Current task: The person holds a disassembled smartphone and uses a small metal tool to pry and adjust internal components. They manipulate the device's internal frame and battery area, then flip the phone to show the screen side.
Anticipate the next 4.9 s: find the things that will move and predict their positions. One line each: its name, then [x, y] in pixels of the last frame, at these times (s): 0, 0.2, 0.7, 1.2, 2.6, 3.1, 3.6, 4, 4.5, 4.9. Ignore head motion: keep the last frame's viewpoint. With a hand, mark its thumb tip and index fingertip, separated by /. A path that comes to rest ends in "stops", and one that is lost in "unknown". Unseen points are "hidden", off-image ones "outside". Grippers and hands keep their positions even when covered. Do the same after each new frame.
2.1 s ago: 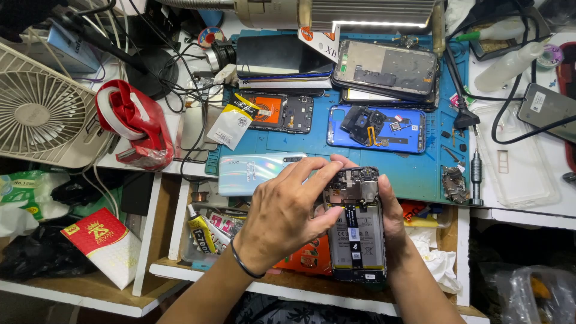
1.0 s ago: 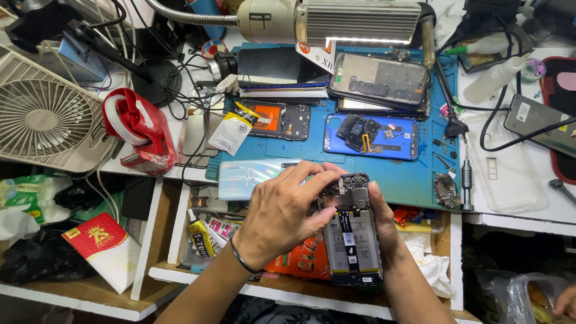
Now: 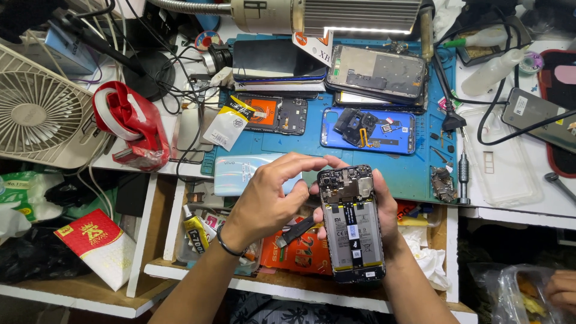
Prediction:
disassembled black smartphone: [352, 225] [347, 220] [329, 226] [328, 301] [329, 309] stops
left hand: [302, 188]/[330, 165] [301, 183]/[328, 162] [306, 209]/[310, 172] [327, 279]/[318, 247] [335, 291]/[322, 253] [338, 285]/[319, 255] [339, 290]/[323, 257] [339, 288]/[323, 257] [338, 286]/[323, 255] [315, 283]/[322, 256]
right hand: [377, 174]/[325, 160] [379, 171]/[329, 155] [350, 179]/[314, 165] [361, 257]/[333, 241] [352, 294]/[336, 256] [344, 296]/[340, 259] [346, 290]/[343, 260] [346, 290]/[344, 259] [345, 288]/[348, 255] [346, 289]/[350, 257]

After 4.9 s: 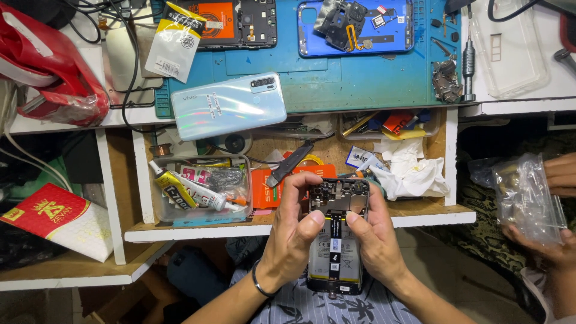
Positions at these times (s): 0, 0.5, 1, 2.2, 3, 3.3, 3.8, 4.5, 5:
disassembled black smartphone: [337, 237] [336, 237] [336, 233] [356, 215] [349, 215] [342, 226] [345, 222] [345, 219] [346, 216]
left hand: [318, 215]/[320, 184] [317, 217]/[320, 185] [308, 225]/[325, 192] [328, 232]/[346, 164] [330, 210]/[337, 167] [323, 216]/[327, 177] [327, 215]/[334, 178] stops
right hand: [351, 214]/[350, 180] [349, 214]/[368, 161] [352, 229]/[371, 189] [370, 197]/[403, 141] [361, 201]/[383, 153] [351, 213]/[368, 168] [342, 223]/[376, 166] [336, 222]/[374, 164] [323, 238]/[383, 166]

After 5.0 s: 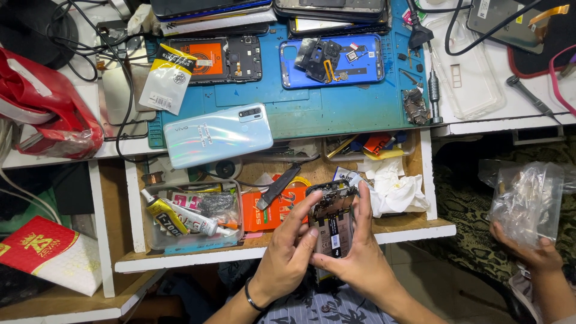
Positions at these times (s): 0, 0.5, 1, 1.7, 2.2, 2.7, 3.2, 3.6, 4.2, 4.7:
disassembled black smartphone: [333, 234] [337, 227] [349, 193] [353, 195] [361, 198] [385, 206] [412, 223] [420, 211] [401, 174] [408, 176]
left hand: [315, 231]/[320, 195] [318, 225]/[322, 188] [333, 198]/[329, 160] [330, 198]/[338, 172] [341, 213]/[357, 188] [355, 231]/[343, 207] [364, 241]/[363, 233] [371, 235]/[371, 211] [356, 213]/[345, 168] [328, 211]/[326, 171]
right hand: [313, 257]/[364, 185] [318, 249]/[367, 178] [332, 223]/[382, 153] [326, 223]/[392, 152] [339, 222]/[400, 162] [375, 229]/[401, 187] [469, 215]/[393, 184] [475, 204]/[395, 176] [366, 208]/[454, 160] [380, 196]/[468, 155]

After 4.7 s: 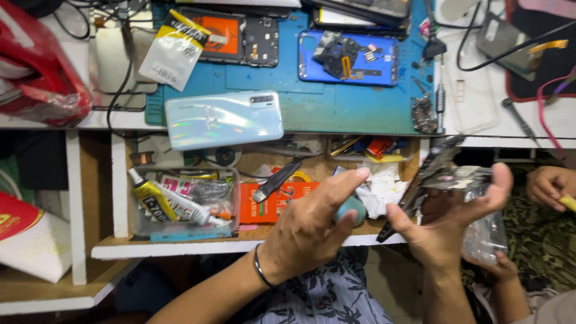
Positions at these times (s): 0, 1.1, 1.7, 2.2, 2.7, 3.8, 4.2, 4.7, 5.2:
disassembled black smartphone: [425, 184] [464, 194] [442, 184] [451, 127] [430, 91] [405, 102] [404, 98] stops
black-handled metal pry tool: [277, 180] [277, 192] [289, 157] [271, 175] [352, 156] [360, 111] [364, 107] [365, 107] hidden
orange screen protector packet: [270, 202] [312, 200] [315, 179] stops
left hand: [356, 213]/[360, 173] [287, 201]/[283, 189] [285, 172]/[274, 168] [293, 187]/[284, 166] [351, 167]/[361, 136] [365, 105]/[338, 115] [359, 95]/[341, 112] [338, 95]/[341, 113] [333, 99]/[341, 103]
right hand: [392, 202]/[491, 171] [423, 216]/[528, 184] [399, 209]/[509, 176] [400, 148]/[537, 130] [375, 112]/[489, 84] [454, 108]/[423, 72] [451, 104]/[431, 80] [450, 106]/[433, 84] [447, 108]/[430, 82]

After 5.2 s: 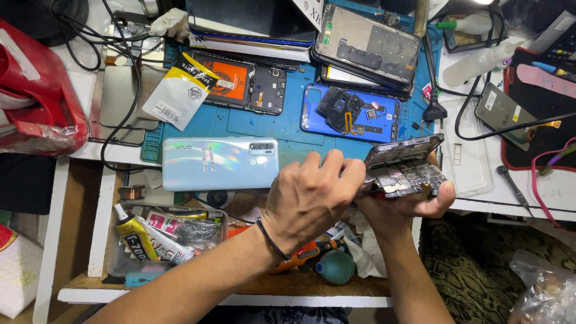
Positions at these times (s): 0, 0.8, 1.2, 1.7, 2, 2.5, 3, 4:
right hand: [446, 183]/[431, 155] [362, 165]/[432, 191] [364, 166]/[435, 192] [362, 166]/[441, 189] [361, 168]/[437, 190] [363, 166]/[440, 192] [367, 165]/[435, 193] [361, 168]/[439, 190]

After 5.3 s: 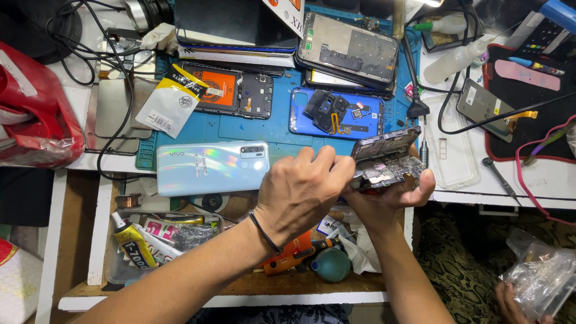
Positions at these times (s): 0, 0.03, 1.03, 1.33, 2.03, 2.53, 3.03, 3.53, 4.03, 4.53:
disassembled black smartphone: [385, 160] [385, 160] [387, 157] [431, 155] [416, 186] [356, 211] [346, 220] [321, 257] [308, 297] [308, 300]
black-handled metal pry tool: hidden hidden [352, 168] [277, 204] [265, 237] [246, 248] stops
left hand: [325, 165]/[330, 171] [325, 165]/[330, 171] [364, 179]/[331, 171] [297, 212]/[277, 203] [265, 248]/[269, 235] [311, 242]/[295, 190] [338, 235]/[336, 187] [316, 254]/[314, 207] [297, 293]/[296, 242] [297, 297]/[297, 241]
right hand: [345, 163]/[419, 177] [345, 163]/[419, 177] [358, 166]/[423, 175] [417, 182]/[478, 134] [436, 206]/[400, 143] [328, 226]/[404, 175] [311, 242]/[385, 184] [307, 262]/[348, 204] [336, 270]/[344, 224] [319, 279]/[320, 239]

